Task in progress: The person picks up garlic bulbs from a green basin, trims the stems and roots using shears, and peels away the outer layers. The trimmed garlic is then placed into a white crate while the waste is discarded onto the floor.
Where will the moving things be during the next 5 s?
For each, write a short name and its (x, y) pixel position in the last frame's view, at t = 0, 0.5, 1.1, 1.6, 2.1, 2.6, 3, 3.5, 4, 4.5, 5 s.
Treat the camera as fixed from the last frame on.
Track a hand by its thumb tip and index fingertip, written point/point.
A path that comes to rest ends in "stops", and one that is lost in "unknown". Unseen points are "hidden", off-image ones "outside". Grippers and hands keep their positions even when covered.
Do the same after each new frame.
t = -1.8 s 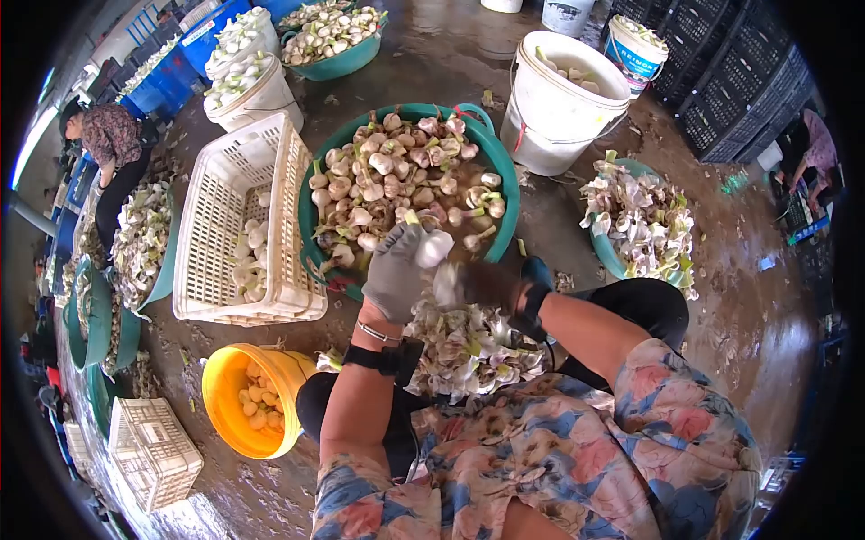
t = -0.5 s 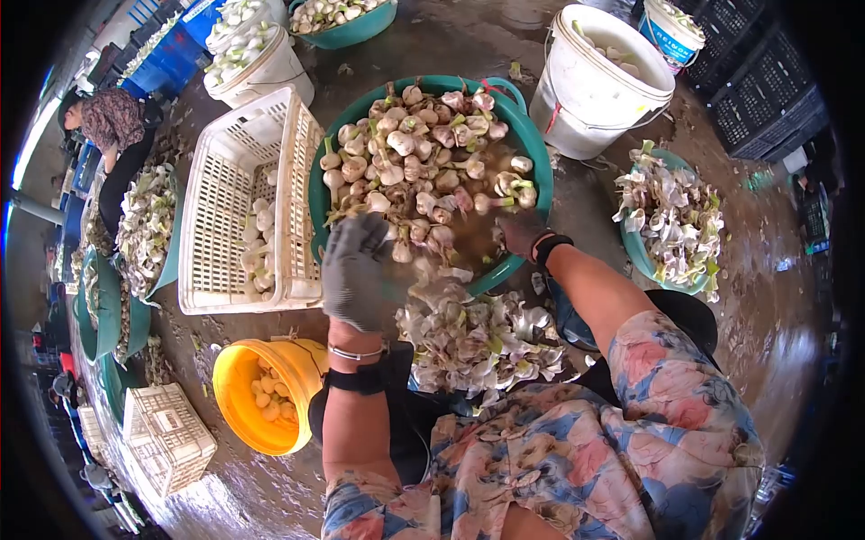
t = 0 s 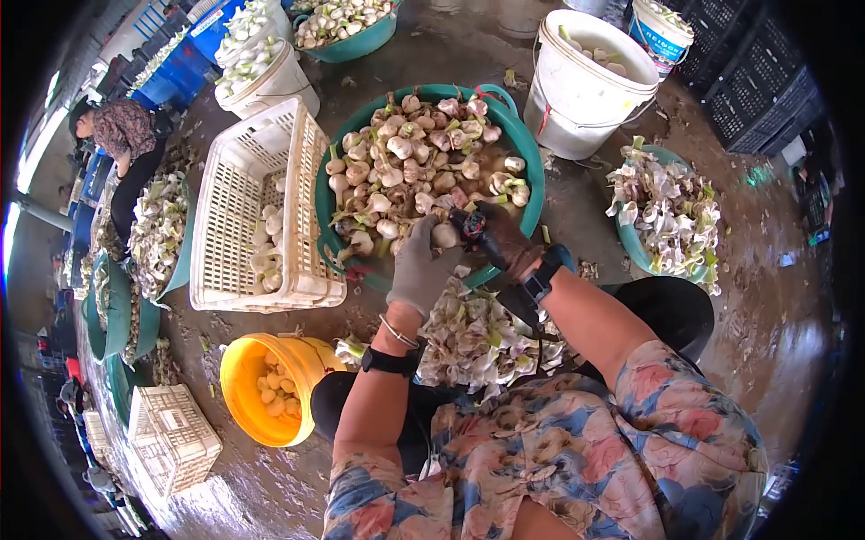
small dark shears: (466, 224) (466, 236) (465, 236) (456, 248) (458, 243) (459, 238) (460, 234) (449, 251) (434, 242) (440, 251) (449, 257)
white garlic bulb: (445, 235) (437, 243) (435, 242) (432, 243) (416, 251) (232, 318) hidden hidden hidden hidden hidden
white garlic bulb: hidden hidden hidden hidden hidden hidden (438, 252) (426, 257) (400, 244) (411, 257) (422, 266)
left hand: (459, 250)/(438, 219) (448, 256)/(429, 230) (431, 242)/(430, 233) (426, 236)/(415, 226) (393, 237)/(409, 230) (213, 311)/(222, 301) (368, 272)/(345, 246) (441, 272)/(414, 231) (402, 244)/(412, 239) (407, 247)/(403, 231) (419, 249)/(423, 233)
right hand: (461, 218)/(452, 219) (465, 228)/(462, 239) (458, 234)/(452, 234) (453, 240)/(444, 241) (451, 321)/(450, 317) (485, 256)/(476, 246) (451, 236)/(451, 228) (444, 246)/(437, 246) (431, 241)/(424, 239) (434, 240)/(425, 244) (444, 258)/(441, 250)

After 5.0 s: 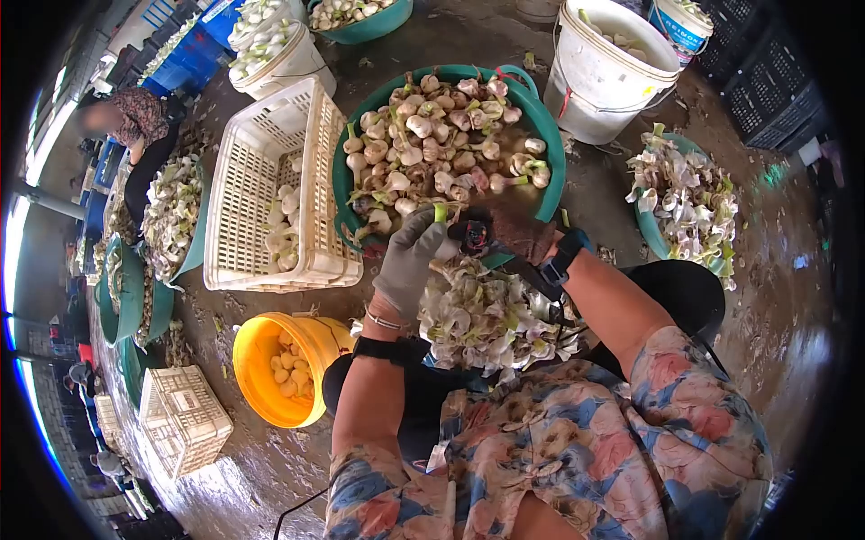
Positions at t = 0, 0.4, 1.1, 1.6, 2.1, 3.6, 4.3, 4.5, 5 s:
small dark shears: (470, 235) (483, 234) (475, 232) (466, 242) (467, 255) (482, 220) (484, 214) (478, 221) (470, 196)
white garlic bulb: hidden hidden hidden hidden hidden (451, 223) (449, 216) (448, 221) (418, 207)
left hand: (440, 225)/(444, 210) (437, 227)/(442, 217) (440, 226)/(445, 213) (441, 222)/(439, 202) (439, 222)/(450, 210) (465, 233)/(446, 208) (430, 203)/(453, 212) (427, 205)/(419, 204) (375, 191)/(402, 176)
right hand: (465, 236)/(463, 228) (472, 245)/(467, 240) (470, 228)/(466, 233) (461, 235)/(464, 233) (463, 259)/(458, 266) (471, 210)/(467, 215) (481, 208)/(466, 207) (475, 218)/(463, 216) (455, 278)/(447, 265)

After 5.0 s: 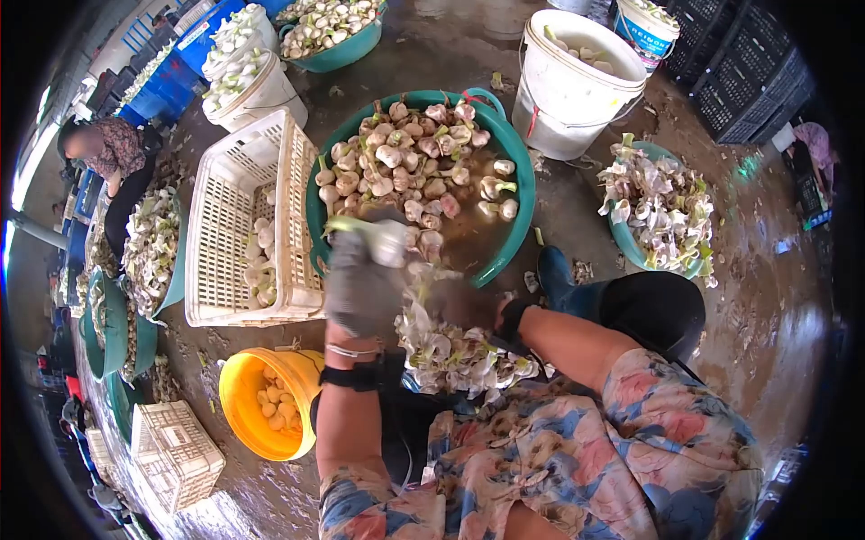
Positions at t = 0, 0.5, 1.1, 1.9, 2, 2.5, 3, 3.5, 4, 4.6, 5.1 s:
small dark shears: (441, 224) (436, 208) (448, 235) (452, 242) (454, 241) (449, 241) (454, 241) (460, 240) (469, 255) (454, 254) (453, 262)
left hand: (345, 230)/(371, 213) (322, 220)/(339, 212) (432, 255)/(409, 226) (436, 265)/(405, 225) (436, 258)/(415, 231) (429, 244)/(399, 221) (412, 239)/(430, 239) (386, 229)/(414, 218) (395, 233)/(429, 231) (402, 231)/(437, 239) (403, 233)/(433, 238)
right hand: (431, 306)/(423, 294) (454, 213)/(442, 197) (436, 231)/(430, 238) (448, 235)/(440, 238) (450, 238)/(442, 241) (442, 249)/(439, 240) (445, 240)/(440, 244) (462, 223)/(450, 229) (462, 252)/(458, 243) (449, 254)/(461, 252) (443, 257)/(458, 254)

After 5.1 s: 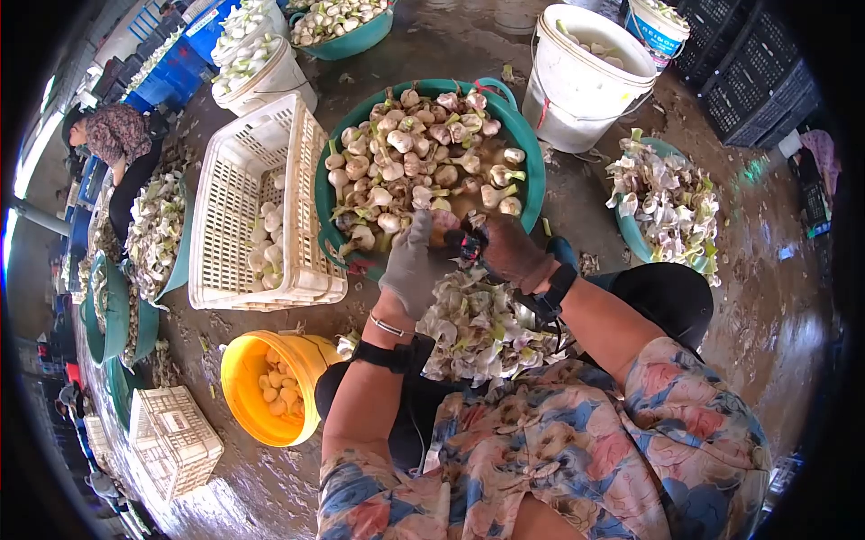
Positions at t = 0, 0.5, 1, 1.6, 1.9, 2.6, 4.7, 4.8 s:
small dark shears: (465, 244) (468, 246) (493, 215) (479, 234) (500, 210) (478, 231) (495, 271) (503, 263)
pinkish garlic bulb: (442, 227) (440, 231) (433, 254) (451, 241) (456, 250) (447, 240) (467, 261) (468, 260)
left hand: (416, 212)/(446, 220) (441, 215)/(443, 212) (424, 224)/(431, 224) (454, 235)/(449, 221) (444, 234)/(457, 224) (445, 227)/(455, 223) (460, 274)/(466, 255) (454, 270)/(455, 253)
right hand: (455, 239)/(470, 237) (456, 248)/(462, 239) (495, 200)/(483, 187) (470, 234)/(467, 232) (490, 209)/(491, 203) (472, 225)/(472, 220) (488, 266)/(493, 268) (488, 269)/(491, 267)

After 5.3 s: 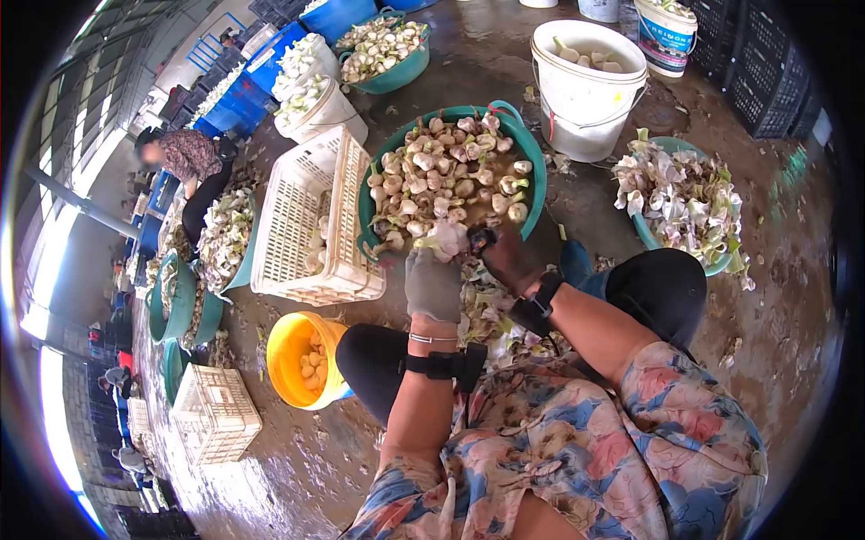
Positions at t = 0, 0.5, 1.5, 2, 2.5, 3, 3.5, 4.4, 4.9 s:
small dark shears: (480, 239) (478, 226) (448, 267) (446, 270) (478, 272) (471, 244) (464, 214) (464, 228) (472, 230)
pinkish garlic bulb: (446, 240) (457, 241) (433, 252) (428, 250) hidden hidden hidden hidden hidden
large garlic bulb: hidden hidden hidden hidden hidden (447, 254) (439, 227) (445, 233) (435, 222)
left hand: (426, 245)/(432, 235) (444, 236)/(462, 226) (428, 246)/(432, 243) (404, 237)/(426, 237) (288, 315)/(282, 309) (395, 223)/(397, 223) (448, 243)/(432, 207) (460, 255)/(433, 211) (414, 209)/(446, 217)
right hand: (469, 240)/(474, 231) (470, 230)/(465, 235) (444, 282)/(435, 265) (432, 268)/(433, 255) (481, 271)/(487, 267) (461, 236)/(469, 231) (456, 212)/(450, 216) (455, 225)/(451, 222) (461, 226)/(456, 215)

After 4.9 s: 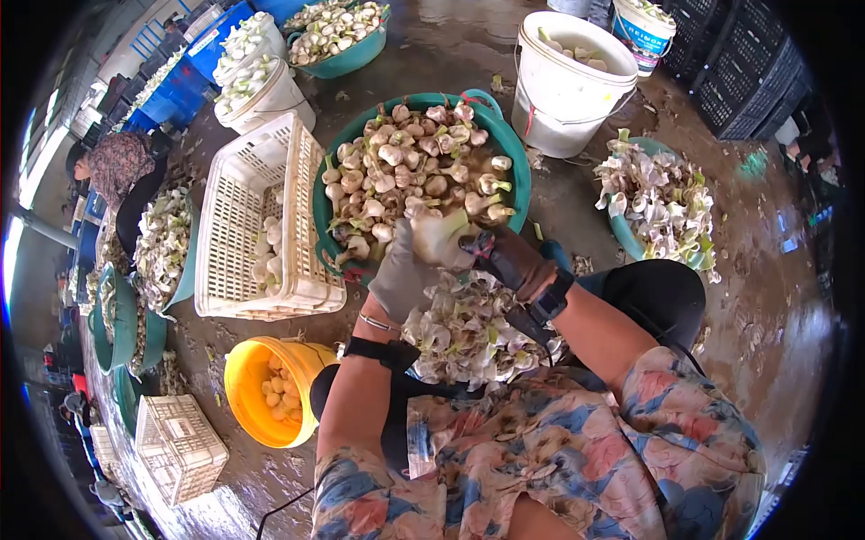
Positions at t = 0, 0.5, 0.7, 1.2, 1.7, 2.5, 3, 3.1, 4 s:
small dark shears: (477, 246) (470, 250) (474, 253) hidden hidden (470, 246) (525, 105) (559, 42) (458, 217)
large garlic bulb: (435, 238) (434, 243) (435, 252) (406, 236) (414, 221) (439, 223) (504, 94) hidden hidden
left hand: (413, 224)/(445, 229) (430, 230)/(420, 221) (431, 237)/(433, 235) (396, 227)/(418, 219) (389, 210)/(405, 202) (425, 214)/(427, 206) (434, 212)/(428, 204) (432, 213)/(432, 210) (450, 236)/(430, 205)
right hand: (466, 242)/(456, 227) (460, 247)/(455, 247) (466, 250)/(471, 252) (454, 293)/(440, 283) (473, 303)/(479, 288) (462, 254)/(459, 244) (525, 80)/(516, 70) (552, 38)/(569, 31) (447, 211)/(442, 215)

